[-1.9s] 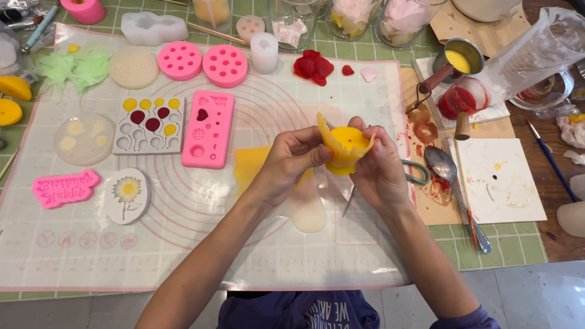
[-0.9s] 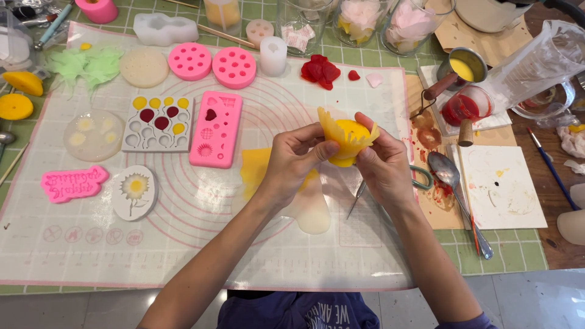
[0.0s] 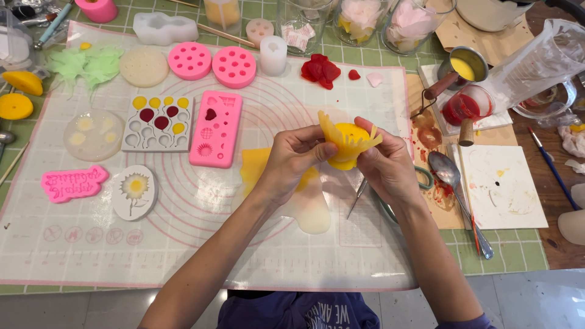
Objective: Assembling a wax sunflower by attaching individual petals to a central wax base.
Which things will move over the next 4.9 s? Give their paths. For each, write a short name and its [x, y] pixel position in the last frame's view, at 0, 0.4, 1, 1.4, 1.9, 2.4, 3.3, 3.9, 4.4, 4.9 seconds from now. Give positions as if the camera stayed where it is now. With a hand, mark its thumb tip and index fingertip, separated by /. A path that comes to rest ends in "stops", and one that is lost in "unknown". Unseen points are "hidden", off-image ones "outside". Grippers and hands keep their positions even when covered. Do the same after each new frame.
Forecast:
yellow wax sunflower with fringed petals: [347, 143] [348, 143] [345, 144] [339, 134] [341, 134] [345, 135] [350, 137] [350, 133] [352, 136] [360, 140]
left hand: [333, 148]/[343, 134] [334, 147]/[342, 130] [329, 146]/[340, 133] [327, 138]/[336, 128] [331, 141]/[336, 129] [338, 144]/[336, 139] [351, 151]/[342, 139] [348, 150]/[338, 138] [342, 149]/[338, 138] [343, 152]/[337, 143]
right hand: [366, 147]/[357, 122] [371, 145]/[358, 121] [368, 145]/[358, 123] [360, 144]/[349, 113] [353, 145]/[351, 114] [352, 148]/[353, 115] [362, 150]/[358, 119] [359, 147]/[360, 117] [355, 153]/[360, 118] [366, 155]/[361, 118]

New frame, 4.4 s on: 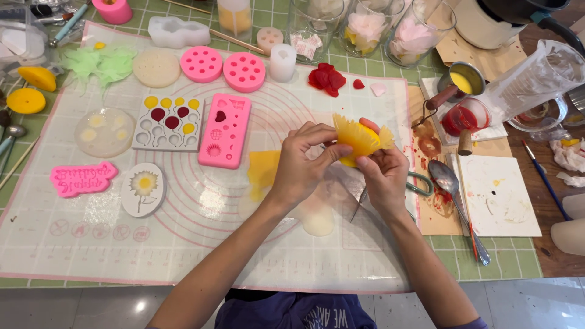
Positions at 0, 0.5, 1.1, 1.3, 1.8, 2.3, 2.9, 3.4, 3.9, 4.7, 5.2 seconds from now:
yellow wax sunflower with fringed petals: [359, 140] [367, 143] [361, 145] [356, 147] [356, 148] [350, 149] [351, 142] stops
left hand: [350, 151]/[346, 140] [350, 154]/[346, 146] [356, 159]/[341, 108] [352, 166]/[347, 120] [357, 166]/[335, 98] [353, 164]/[341, 158] [344, 155]/[342, 141] [342, 151]/[340, 144] [342, 151]/[336, 141] [333, 147]/[332, 141] [333, 147]/[331, 140]
right hand: [361, 157]/[366, 123] [373, 158]/[367, 124] [376, 158]/[355, 129] [381, 168]/[352, 135] [369, 162]/[347, 143] [355, 169]/[344, 141] [342, 160]/[349, 128] [338, 160]/[352, 122] stops

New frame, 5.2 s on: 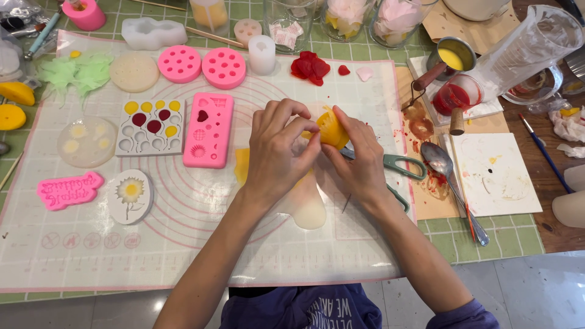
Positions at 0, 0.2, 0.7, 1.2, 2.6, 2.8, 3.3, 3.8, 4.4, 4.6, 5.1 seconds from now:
yellow wax sunflower with fringed petals: [332, 129] [335, 123] [338, 125] [338, 125] [325, 133] [323, 133] [344, 122] [336, 123] [335, 123] stops
left hand: [316, 138]/[313, 131] [321, 135]/[312, 103] [336, 143]/[309, 98] [336, 142]/[312, 101] [317, 137]/[317, 130] [295, 113]/[302, 115] [331, 140]/[316, 101] [336, 140]/[314, 93] [333, 139]/[307, 86] [337, 145]/[309, 86] [331, 146]/[304, 82]
right hand: [325, 147]/[338, 107] [326, 141]/[344, 107] [353, 133]/[326, 123] [352, 135]/[327, 123] [327, 150]/[318, 129] [328, 147]/[315, 132] [364, 126]/[332, 122] [347, 138]/[328, 120] [354, 132]/[330, 112] [350, 136]/[330, 114] [346, 138]/[333, 115]

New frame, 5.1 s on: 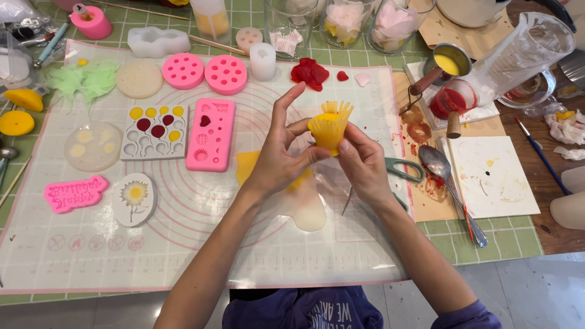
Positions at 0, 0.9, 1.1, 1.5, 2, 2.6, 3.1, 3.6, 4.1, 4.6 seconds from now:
yellow wax sunflower with fringed petals: [329, 129] [328, 130] [330, 129] [331, 130] [336, 140] [320, 154] [336, 132] [328, 137] [330, 141] [340, 145]
left hand: [329, 149]/[301, 86] [332, 148]/[308, 96] [333, 151]/[309, 93] [329, 151]/[316, 106] [318, 168]/[328, 112] [305, 135]/[311, 134] [334, 165]/[330, 117] [333, 165]/[332, 127] [333, 169]/[334, 133] [345, 175]/[340, 134]
right hand: [343, 141]/[331, 118] [346, 151]/[328, 121] [338, 149]/[333, 122] [338, 150]/[336, 120] [334, 160]/[349, 116] [328, 176]/[330, 136] [343, 152]/[362, 103] [341, 157]/[349, 106] [344, 161]/[334, 125] [351, 159]/[345, 125]

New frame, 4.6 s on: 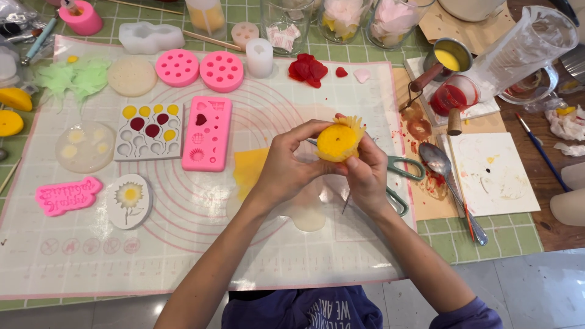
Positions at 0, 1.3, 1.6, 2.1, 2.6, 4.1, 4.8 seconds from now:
yellow wax sunflower with fringed petals: [339, 142] [309, 125] [303, 121] [324, 134] [327, 137] [323, 139] [321, 127]
left hand: [344, 172]/[339, 130] [307, 138]/[317, 113] [288, 130]/[316, 113] [317, 146]/[336, 129] [322, 149]/[336, 132] [312, 151]/[335, 131] [321, 135]/[324, 126]
right hand: [350, 156]/[344, 121] [376, 112]/[356, 104] [412, 101]/[407, 98] [345, 149]/[323, 142] [353, 145]/[320, 142] [341, 139]/[322, 136] [336, 140]/[320, 130]

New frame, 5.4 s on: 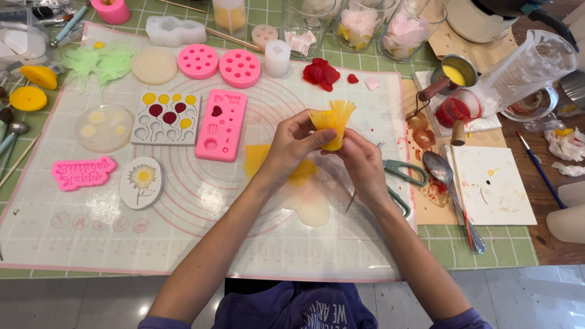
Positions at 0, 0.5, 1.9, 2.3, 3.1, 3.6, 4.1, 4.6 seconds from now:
yellow wax sunflower with fringed petals: [332, 124] [332, 126] [331, 119] [335, 130] [356, 142] [345, 147] [349, 146] [340, 145]
left hand: [331, 132]/[333, 125] [334, 136]/[334, 125] [342, 143]/[332, 114] [341, 145]/[324, 111] [339, 157]/[342, 114] [332, 133]/[334, 128] [331, 134]/[332, 129] [328, 136]/[319, 132]
right hand: [345, 141]/[327, 129] [351, 140]/[328, 129] [402, 122]/[394, 118] [453, 110]/[450, 103] [340, 169]/[345, 125] [335, 174]/[342, 132] [336, 171]/[347, 130] [331, 167]/[341, 131]

